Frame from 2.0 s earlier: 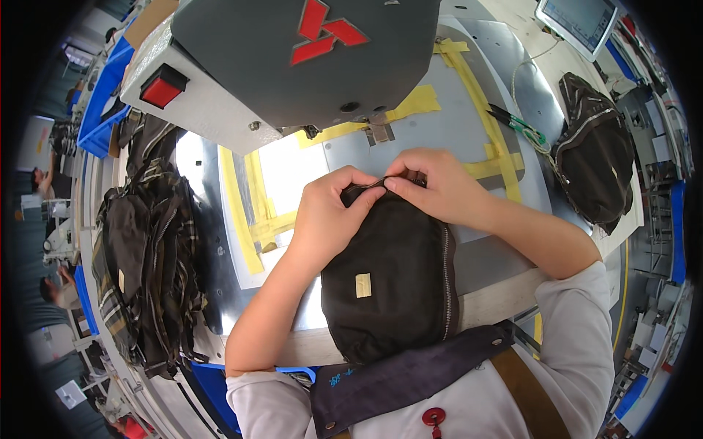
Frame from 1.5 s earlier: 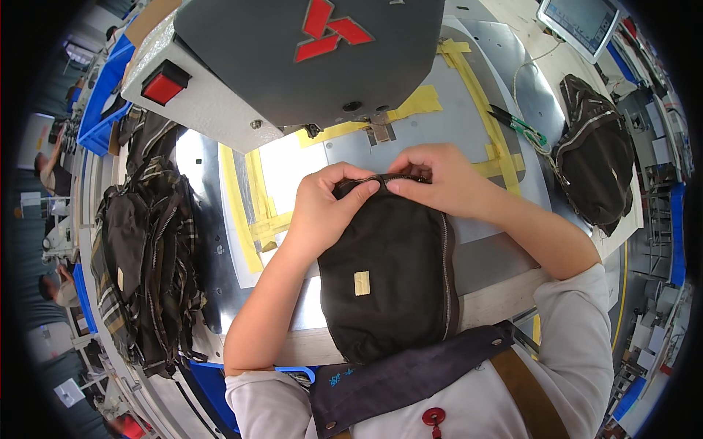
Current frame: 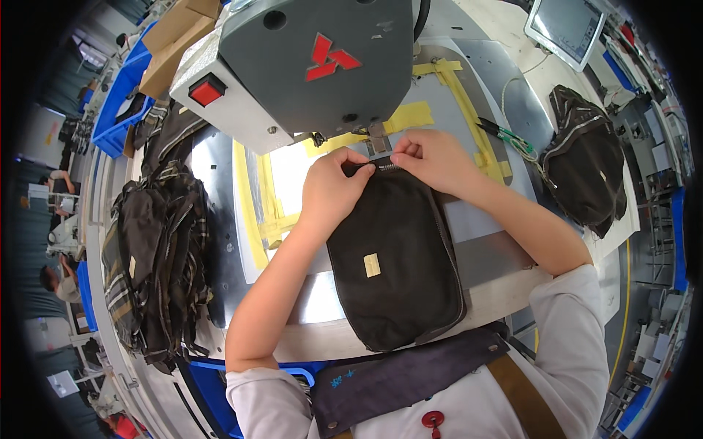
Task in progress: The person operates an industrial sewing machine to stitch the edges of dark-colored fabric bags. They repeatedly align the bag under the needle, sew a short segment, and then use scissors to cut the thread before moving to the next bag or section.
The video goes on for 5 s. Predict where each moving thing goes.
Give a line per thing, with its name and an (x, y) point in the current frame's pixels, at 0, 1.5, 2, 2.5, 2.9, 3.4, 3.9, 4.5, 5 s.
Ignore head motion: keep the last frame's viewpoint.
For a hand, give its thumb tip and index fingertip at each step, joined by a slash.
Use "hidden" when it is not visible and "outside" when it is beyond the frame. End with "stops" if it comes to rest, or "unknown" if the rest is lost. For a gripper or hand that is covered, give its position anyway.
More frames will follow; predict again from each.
dark zippered fabric bag: (394, 256) (391, 238) (391, 234) (390, 237) (390, 239) (390, 239) (389, 240) (383, 238) (383, 238)
left hand: (369, 170)/(361, 166) (364, 149)/(353, 136) (362, 171)/(359, 152) (373, 186)/(368, 158) (375, 187)/(371, 156) (374, 187)/(371, 157) (372, 187)/(369, 159) (370, 186)/(371, 154) (368, 188)/(366, 154)
right hand: (396, 161)/(400, 159) (397, 163)/(379, 145) (395, 167)/(379, 149) (396, 150)/(403, 144) (392, 145)/(394, 138) (395, 142)/(395, 132) (396, 145)/(389, 141) (401, 163)/(385, 147) (401, 164)/(384, 146)

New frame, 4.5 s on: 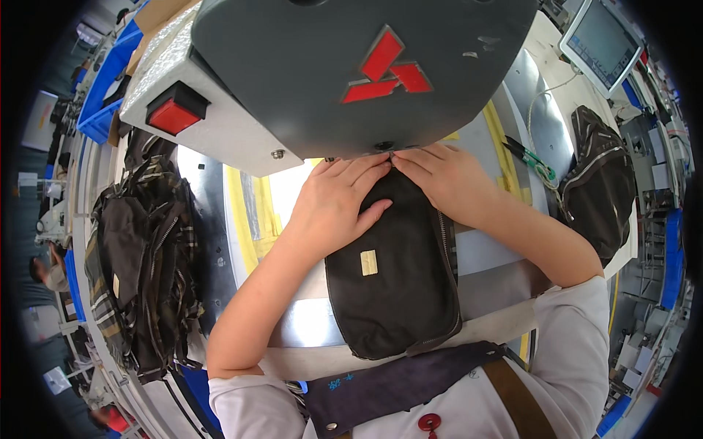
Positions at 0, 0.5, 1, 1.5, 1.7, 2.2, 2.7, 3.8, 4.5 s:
dark zippered fabric bag: (393, 261) (393, 261) (393, 257) (390, 249) (391, 250) (391, 250) (397, 259) (395, 245) (372, 256)
left hand: (382, 201)/(387, 167) (380, 203)/(381, 165) (374, 198)/(378, 162) (370, 189)/(370, 155) (374, 189)/(375, 154) (372, 192)/(374, 157) (379, 203)/(378, 168) (380, 189)/(375, 154) (363, 168)/(343, 156)
right hand: (418, 178)/(402, 158) (418, 180)/(402, 158) (418, 177)/(403, 156) (415, 165)/(403, 146) (413, 168)/(402, 151) (417, 170)/(404, 151) (422, 181)/(405, 160) (416, 168)/(400, 148) (400, 183)/(395, 169)

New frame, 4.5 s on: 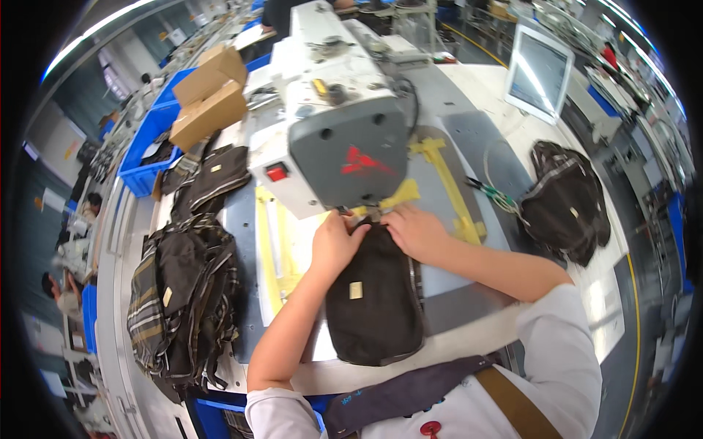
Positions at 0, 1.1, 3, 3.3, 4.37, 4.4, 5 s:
dark zippered fabric bag: (376, 293) (381, 336) (415, 301) stops
green thread snips: (491, 193) (467, 241) (481, 210) stops
left hand: (364, 227)/(349, 221) (381, 292)/(383, 279) (366, 294)/(364, 296) (391, 314)/(387, 316) (378, 253)/(368, 238) (378, 252)/(369, 239) (380, 264)/(380, 262)
right hand: (391, 235)/(386, 225) (452, 244)/(447, 229) (425, 270)/(417, 258) (424, 269)/(416, 258) (395, 249)/(396, 237) (393, 249)/(396, 239) (393, 245)/(391, 242)

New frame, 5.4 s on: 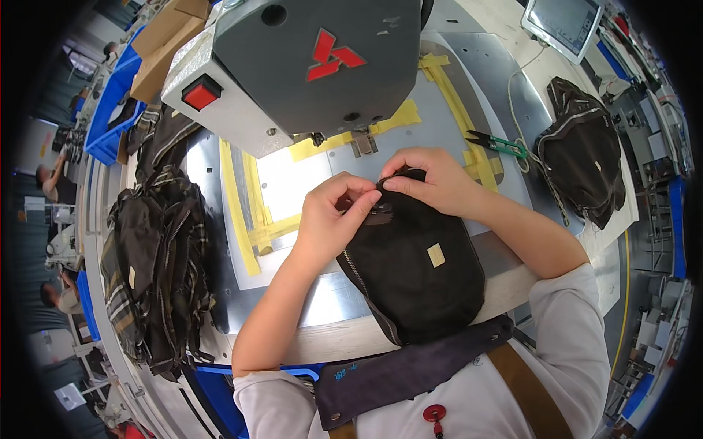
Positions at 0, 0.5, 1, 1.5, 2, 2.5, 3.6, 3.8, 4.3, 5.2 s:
left hand: (374, 195)/(371, 193) (372, 197)/(371, 197) (367, 192)/(364, 192) (365, 186)/(362, 181) (376, 208)/(381, 197) (371, 204)/(368, 192) (377, 206)/(373, 192) (377, 206)/(375, 192) (385, 201)/(373, 197) (376, 200)/(369, 196)
right hand: (388, 187)/(385, 177) (386, 196)/(380, 183) (393, 209)/(390, 202) (393, 203)/(391, 202) (392, 185)/(397, 176) (390, 199)/(389, 193) (395, 199)/(395, 196) (390, 205)/(391, 196) (391, 192)/(396, 184) (391, 197)/(393, 189)

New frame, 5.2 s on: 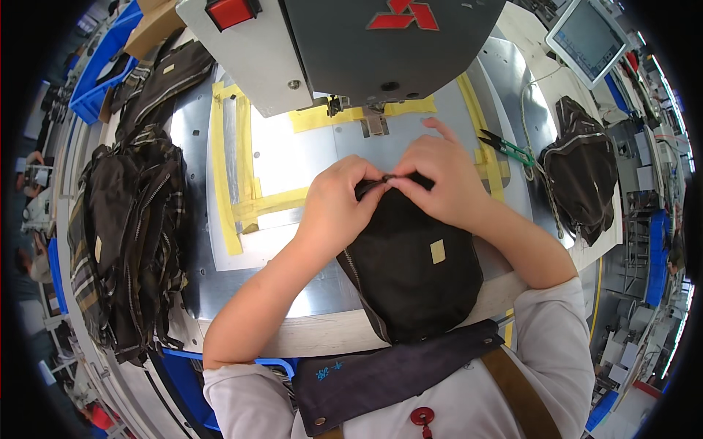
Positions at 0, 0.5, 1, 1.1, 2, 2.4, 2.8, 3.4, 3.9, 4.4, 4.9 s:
dark zippered fabric bag: (412, 259) (414, 259) (410, 259) (409, 258) (409, 256) (404, 232) (408, 215) (410, 222) (410, 222) (416, 222) (417, 219)
left hand: (380, 185)/(375, 180) (374, 195)/(386, 183) (387, 194)/(376, 190) (389, 197)/(372, 196) (382, 183)/(378, 188) (355, 144)/(349, 145) (357, 125)/(346, 124) (348, 149)/(370, 135) (346, 148)/(365, 135) (363, 157)/(375, 134) (380, 163)/(381, 134)
right hand: (398, 185)/(402, 176) (412, 200)/(409, 198) (398, 187)/(401, 176) (395, 185)/(399, 174) (397, 176)/(401, 172) (381, 141)/(385, 136) (386, 121)/(388, 118) (383, 123)/(389, 119) (384, 123)/(389, 121) (383, 121)/(387, 112) (380, 122)/(384, 118)

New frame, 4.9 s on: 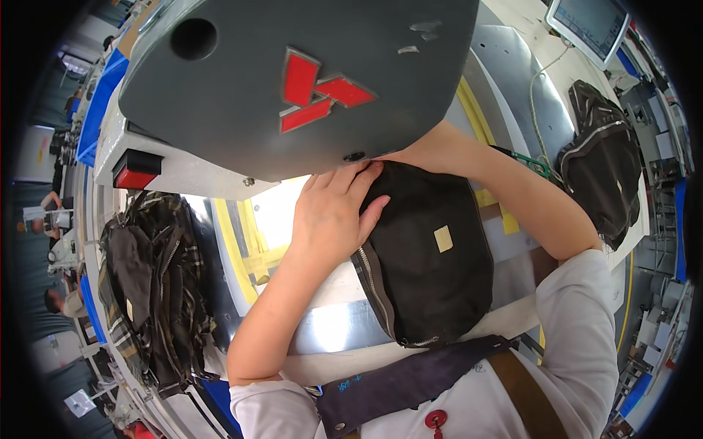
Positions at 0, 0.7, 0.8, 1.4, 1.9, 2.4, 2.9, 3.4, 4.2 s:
left hand: (380, 199)/(376, 168) (380, 201)/(377, 167) (378, 201)/(374, 167) (370, 202)/(368, 169) (374, 203)/(367, 172) (373, 202)/(367, 169) (369, 192)/(364, 160) (371, 199)/(366, 164) (372, 205)/(375, 172)
right hand: (375, 152)/(379, 145) (406, 169)/(397, 157) (404, 170)/(394, 158) (403, 172)/(400, 164) (403, 173)/(400, 165) (403, 172)/(401, 164) (401, 161)/(394, 149) (405, 169)/(396, 154) (407, 179)/(399, 165)

